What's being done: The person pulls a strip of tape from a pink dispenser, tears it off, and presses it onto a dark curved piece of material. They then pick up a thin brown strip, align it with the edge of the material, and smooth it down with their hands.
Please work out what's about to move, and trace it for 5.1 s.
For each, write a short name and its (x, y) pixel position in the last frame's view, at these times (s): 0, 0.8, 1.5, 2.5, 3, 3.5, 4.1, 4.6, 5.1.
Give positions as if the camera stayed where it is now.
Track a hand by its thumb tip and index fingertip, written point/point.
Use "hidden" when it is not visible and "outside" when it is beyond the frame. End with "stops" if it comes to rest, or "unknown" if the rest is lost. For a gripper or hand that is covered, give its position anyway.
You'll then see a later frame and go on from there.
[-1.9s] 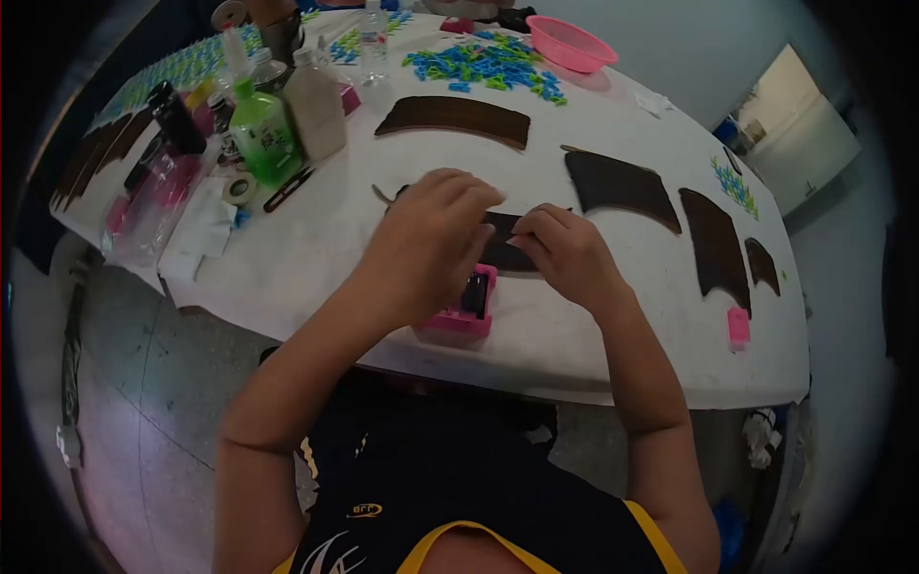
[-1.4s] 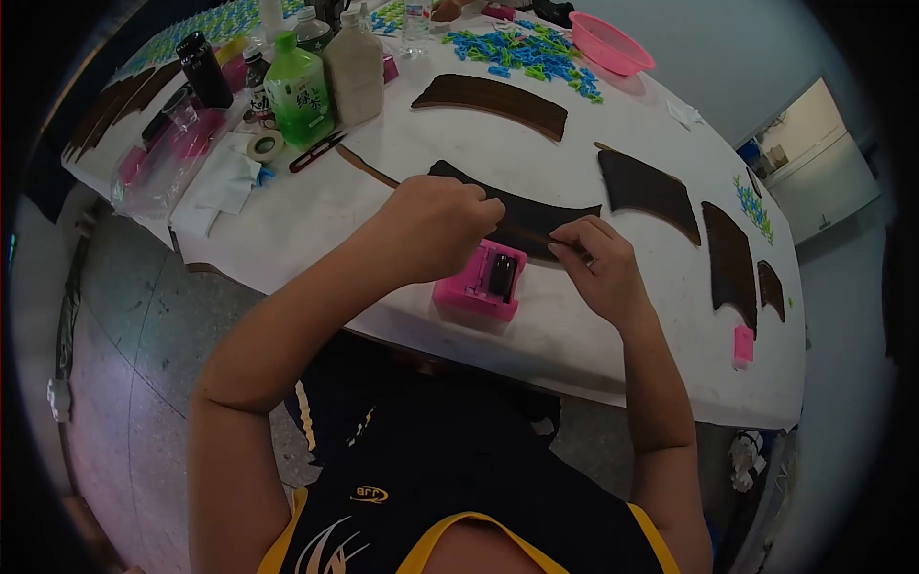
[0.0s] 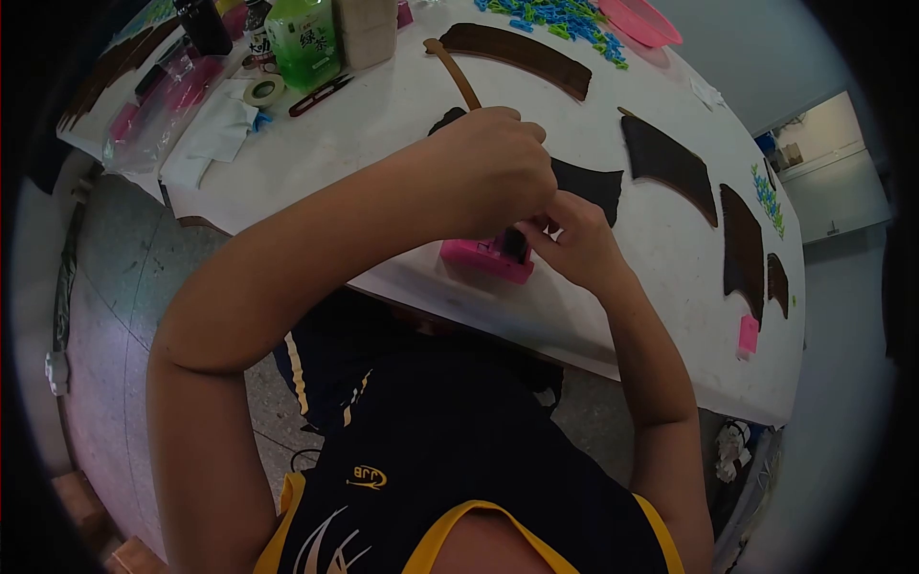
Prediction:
thin brown leather strip: (468, 95) (411, 165) (420, 180) (556, 245) (609, 250) (674, 221) (607, 156) (590, 81) (580, 60)
left hand: (507, 194)/(511, 205) (476, 218)/(494, 216) (490, 231)/(512, 226) (496, 227)/(514, 225) (517, 230)/(533, 230) (554, 234)/(567, 227) (499, 147)/(512, 133) (462, 128)/(466, 112) (432, 78)/(440, 67)
right hand: (522, 226)/(524, 214) (543, 234)/(535, 226) (557, 246)/(547, 237) (658, 304)/(654, 296) (706, 292)/(704, 279) (774, 240)/(771, 228) (683, 266)/(687, 256) (681, 217)/(681, 200) (659, 155)/(668, 140)

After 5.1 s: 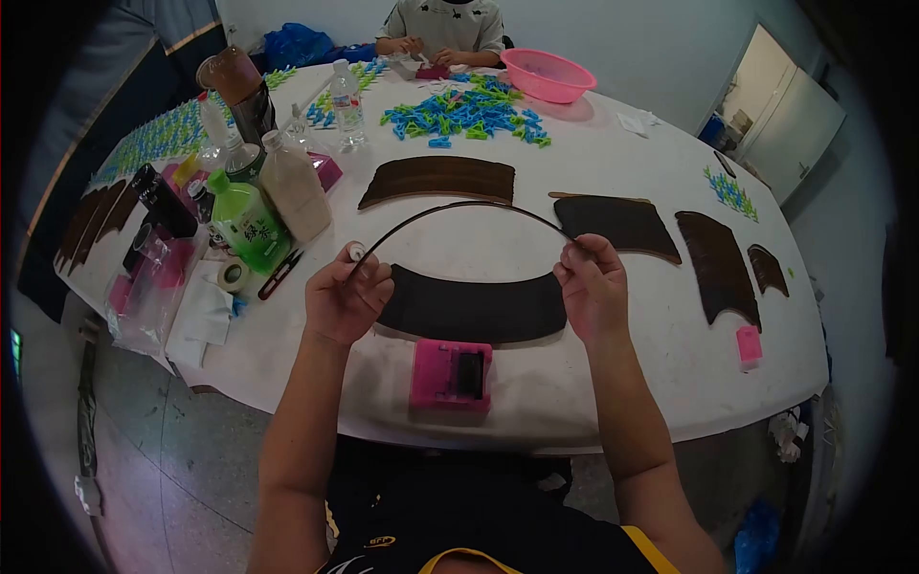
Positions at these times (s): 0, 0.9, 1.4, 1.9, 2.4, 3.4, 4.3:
thin brown leather strip: (467, 204) (435, 195) (435, 206) (436, 206) (438, 198) stops
left hand: (349, 269)/(352, 259) (402, 216)/(408, 210) (419, 245)/(417, 234) (432, 243)/(421, 222) (434, 232)/(423, 215) (407, 239)/(392, 225) (409, 237)/(388, 220)
right hand: (574, 257)/(579, 238) (510, 206)/(510, 201) (505, 222)/(508, 211) (489, 258)/(500, 231) (483, 244)/(502, 218) (482, 241)/(501, 211) (493, 245)/(506, 218)

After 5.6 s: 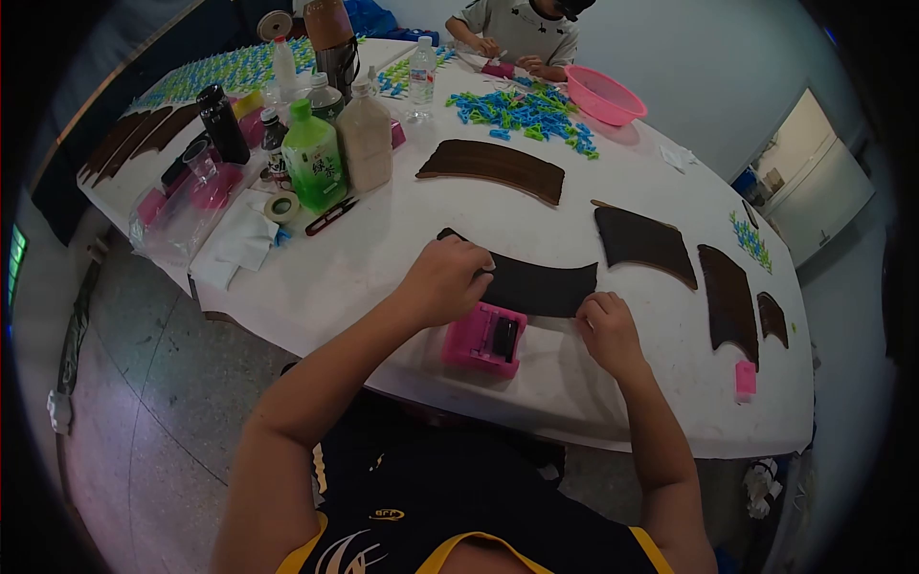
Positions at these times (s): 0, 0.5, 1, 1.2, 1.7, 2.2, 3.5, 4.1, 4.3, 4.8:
thin brown leather strip: (505, 307) (429, 256) (462, 225) (464, 222) (446, 233) (418, 291) (542, 339) (633, 295) (633, 278) (560, 265)
left hand: (485, 278)/(485, 268) (496, 305)/(501, 300) (492, 309)/(490, 313) (493, 309)/(489, 313) (480, 309)/(484, 313) (481, 334)/(492, 330) (485, 329)/(503, 327) (525, 328)/(540, 316) (534, 329)/(543, 315) (475, 265)/(486, 255)
right hand: (580, 319)/(584, 316) (542, 317)/(549, 310) (512, 331)/(512, 322) (508, 330)/(509, 320) (512, 329)/(510, 319) (538, 340)/(528, 335) (643, 373)/(639, 365) (724, 278)/(719, 265) (723, 253)/(721, 242) (666, 313)/(657, 312)

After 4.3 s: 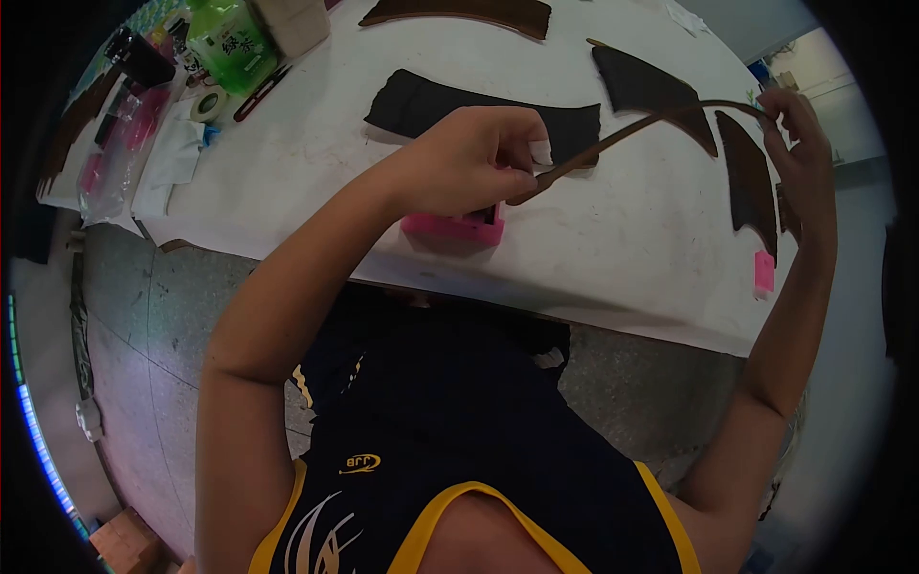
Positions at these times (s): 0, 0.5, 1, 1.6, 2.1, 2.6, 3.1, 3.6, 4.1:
thin brown leather strip: (658, 116) (551, 92) (506, 24) (462, 16) (453, 28) (453, 26) (458, 19) stops
left hand: (520, 179)/(532, 159) (421, 95)/(436, 79) (353, 59)/(363, 48) (394, 42)/(402, 31) (438, 54)/(443, 52) (443, 59)/(436, 41) (452, 55)/(440, 34) (450, 52)/(434, 33) (428, 50)/(406, 35)
right hand: (771, 116)/(769, 101) (696, 174)/(684, 170) (633, 93)/(637, 81) (565, 35)/(567, 36) (532, 56)/(539, 52) (513, 86)/(530, 63) (506, 69)/(533, 47) stops

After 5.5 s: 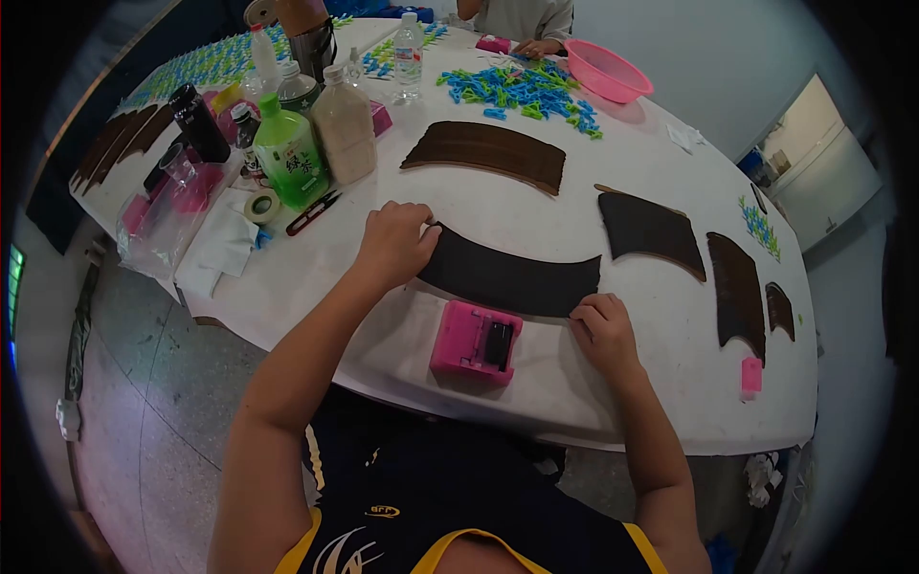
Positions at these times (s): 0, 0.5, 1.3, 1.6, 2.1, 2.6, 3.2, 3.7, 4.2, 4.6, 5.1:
thin brown leather strip: (498, 307) (499, 309) (449, 220) (469, 218) (454, 220) (403, 287) (406, 295) (536, 344) (574, 343) (640, 290) (569, 306)
left hand: (433, 231)/(426, 228) (474, 274)/(471, 269) (489, 323)/(489, 326) (494, 329)/(483, 335) (486, 326)/(481, 330) (465, 338)/(477, 333) (472, 344)/(488, 336) (475, 343)/(491, 338) (492, 342)/(506, 340) (525, 338)/(536, 328) (474, 303)/(488, 295)
right hand: (576, 320)/(579, 317) (583, 320)/(586, 319) (508, 338)/(510, 329) (505, 338)/(506, 329) (502, 337)/(501, 326) (527, 345)/(515, 337) (538, 349)/(527, 344) (642, 378)/(638, 371) (678, 363)/(677, 355) (741, 275)/(737, 258) (683, 331)/(682, 323)

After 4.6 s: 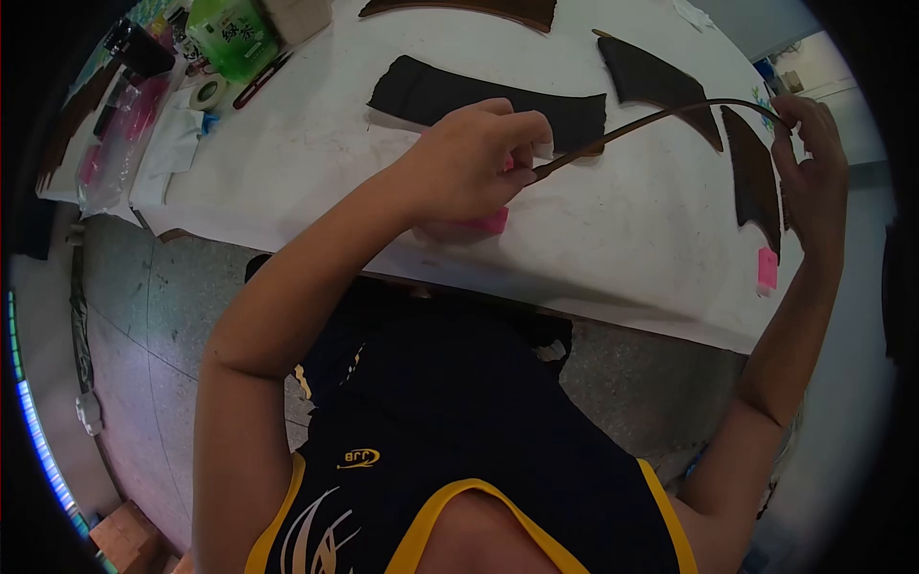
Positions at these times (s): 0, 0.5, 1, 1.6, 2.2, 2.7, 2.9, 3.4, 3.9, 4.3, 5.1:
thin brown leather strip: (665, 113) (572, 128) (531, 35) outside (448, 13) (450, 18) (454, 18) (462, 11) stops
left hand: (520, 168)/(534, 153) (443, 107)/(462, 94) (355, 75)/(369, 60) (375, 30)/(385, 18) (470, 37)/(475, 39) (443, 55)/(434, 43) (445, 55)/(434, 36) (452, 45)/(441, 25) (452, 42)/(439, 23) (449, 44)/(436, 25) (418, 45)/(395, 28)
right hand: (784, 127)/(779, 104) (713, 186)/(711, 177) (684, 142)/(684, 113) (602, 39)/(603, 35) (536, 35)/(542, 36) (532, 61)/(545, 43) (505, 78)/(525, 54) (503, 62)/(530, 41) (501, 57)/(528, 33) stops

